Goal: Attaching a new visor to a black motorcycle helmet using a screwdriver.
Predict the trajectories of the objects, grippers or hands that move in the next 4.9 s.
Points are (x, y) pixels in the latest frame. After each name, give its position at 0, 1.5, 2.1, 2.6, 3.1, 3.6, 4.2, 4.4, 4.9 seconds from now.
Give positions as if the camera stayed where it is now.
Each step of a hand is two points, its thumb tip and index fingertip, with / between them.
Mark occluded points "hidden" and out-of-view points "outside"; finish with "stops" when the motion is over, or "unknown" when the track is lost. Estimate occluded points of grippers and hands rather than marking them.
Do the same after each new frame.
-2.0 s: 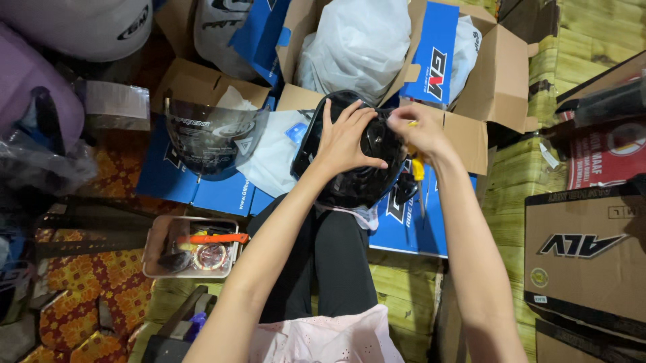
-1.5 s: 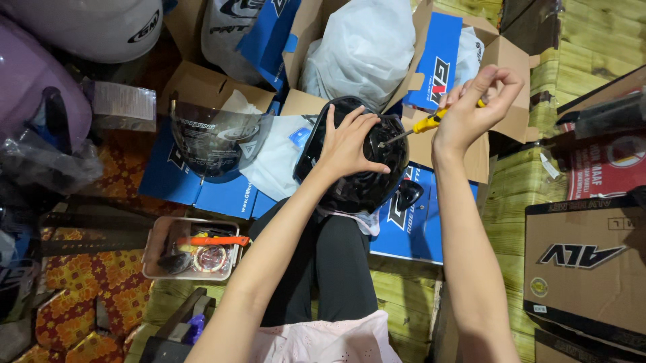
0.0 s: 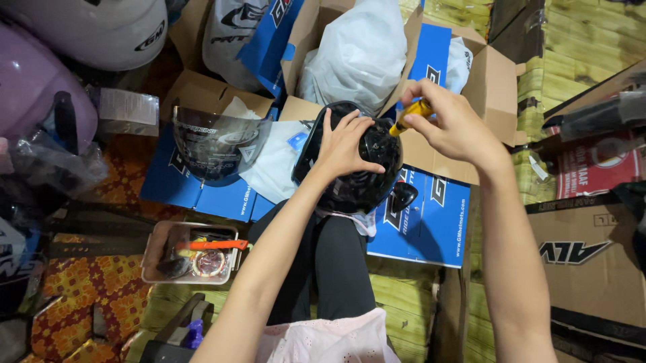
right hand: (408, 127)/(407, 110) (418, 102)/(413, 73) (429, 120)/(417, 81) (417, 111)/(416, 86) (413, 98)/(423, 89) (413, 98)/(433, 109) (422, 100)/(433, 90) (418, 117)/(417, 84) (412, 118)/(413, 89)

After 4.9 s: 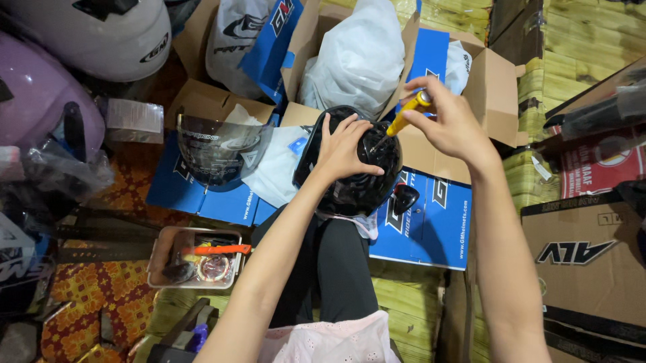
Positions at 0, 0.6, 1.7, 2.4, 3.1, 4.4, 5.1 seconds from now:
black motorcycle helmet: (349, 162) (349, 163) (348, 160) (364, 152) (338, 155) stops
yellow-handled screwdriver: (404, 117) (405, 120) (438, 187) (408, 229) (379, 180) (445, 171) (376, 162)
small black helmet side cover: (405, 198) (405, 198) (405, 198) (405, 198) (405, 198) (432, 159) (344, 141)
left hand: (389, 180)/(376, 129) (388, 180)/(376, 129) (326, 136)/(323, 150) (310, 139)/(315, 142) (303, 137)/(285, 132) (350, 188)/(338, 130) (343, 174)/(339, 126)
right hand: (407, 119)/(408, 91) (407, 116)/(414, 103) (442, 145)/(447, 140) (408, 194)/(416, 172) (346, 180)/(390, 155) (429, 164)/(458, 156) (347, 154)/(358, 131)

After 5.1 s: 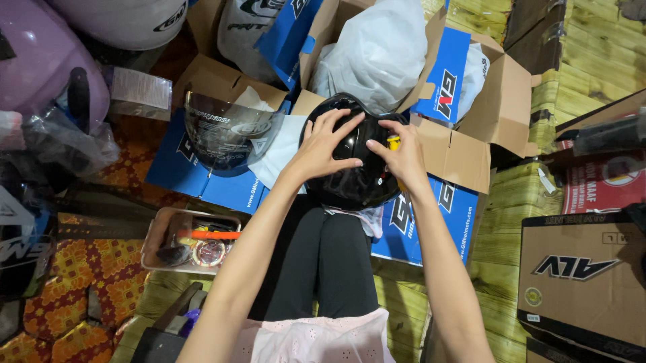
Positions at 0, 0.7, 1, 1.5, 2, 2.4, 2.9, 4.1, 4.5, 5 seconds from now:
yellow-handled screwdriver: (397, 161) (400, 163) (443, 190) (434, 220) (440, 198) (405, 183) (402, 175) (423, 142) (417, 135) (413, 132)
right hand: (368, 150)/(381, 127) (378, 149)/(382, 128) (435, 155)/(439, 159) (416, 215)/(428, 214) (430, 194)/(431, 200) (386, 156)/(386, 150) (370, 153)/(366, 147) (449, 104)/(466, 102) (455, 101)/(467, 105) (449, 101)/(459, 104)

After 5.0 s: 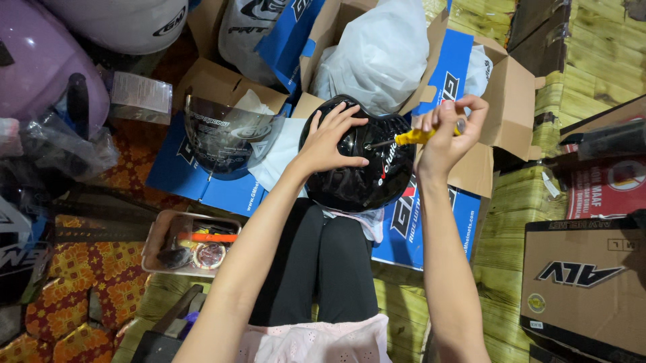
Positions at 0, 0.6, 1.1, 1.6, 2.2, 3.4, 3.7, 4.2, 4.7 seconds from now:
yellow-handled screwdriver: (412, 137) (407, 123) (405, 119) (403, 119) (408, 122) (399, 121) stops
right hand: (449, 106)/(459, 109) (402, 127)/(416, 110) (405, 125)/(413, 83) (402, 122)/(404, 88) (405, 115)/(424, 111) (392, 119)/(411, 102) (403, 125)/(390, 87) (399, 132)/(396, 99) (398, 129)/(392, 101)

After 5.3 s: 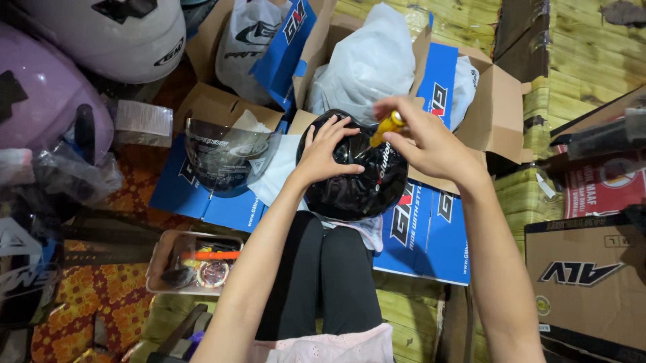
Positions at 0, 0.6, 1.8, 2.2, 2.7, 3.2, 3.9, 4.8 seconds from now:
black motorcycle helmet: (353, 166) (354, 166) (355, 166) (354, 166) (355, 169) (359, 169) (369, 171) (372, 174)
yellow-handled screwdriver: (384, 130) (388, 128) (387, 123) (384, 123) (383, 128) (453, 135) (427, 227) (426, 232)
white cloth helmet bag: (275, 170) (275, 170) (275, 170) (275, 170) (275, 170) (275, 170) (275, 170) (288, 174)
left hand: (367, 177)/(364, 135) (368, 176)/(364, 134) (366, 177)/(363, 134) (367, 176)/(364, 133) (369, 180)/(365, 137) (367, 178)/(362, 137) (368, 180)/(363, 137) (330, 200)/(322, 191)
right hand: (385, 139)/(377, 108) (381, 138)/(383, 118) (371, 131)/(404, 114) (374, 129)/(382, 110) (373, 133)/(378, 113) (469, 129)/(490, 125) (423, 236)/(430, 239) (365, 131)/(377, 149)

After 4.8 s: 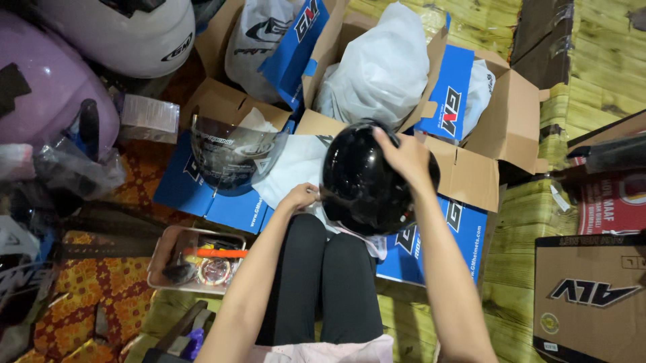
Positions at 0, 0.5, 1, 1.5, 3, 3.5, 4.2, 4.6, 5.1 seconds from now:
black motorcycle helmet: (378, 179) (411, 183) (361, 171) (364, 168) (350, 182) stops
white cloth helmet bag: (293, 173) (309, 173) (294, 122) (302, 134) (304, 126) (320, 91) (381, 175) (354, 240) (352, 264)
left hand: (335, 202)/(327, 192) (338, 174)/(328, 169) (273, 122)/(267, 100) (295, 146)/(288, 127) (261, 174)/(258, 138) (252, 152)/(248, 144) (293, 77)/(328, 20) (312, 118)/(341, 127) (335, 207)/(349, 191)
right hand: (373, 134)/(385, 152) (484, 163)/(468, 156) (414, 137)/(403, 138) (374, 162)/(377, 132) (333, 123)/(326, 119) (376, 69)/(369, 56) (493, 138)/(477, 140) (431, 181)/(413, 172) (411, 196)/(409, 190)

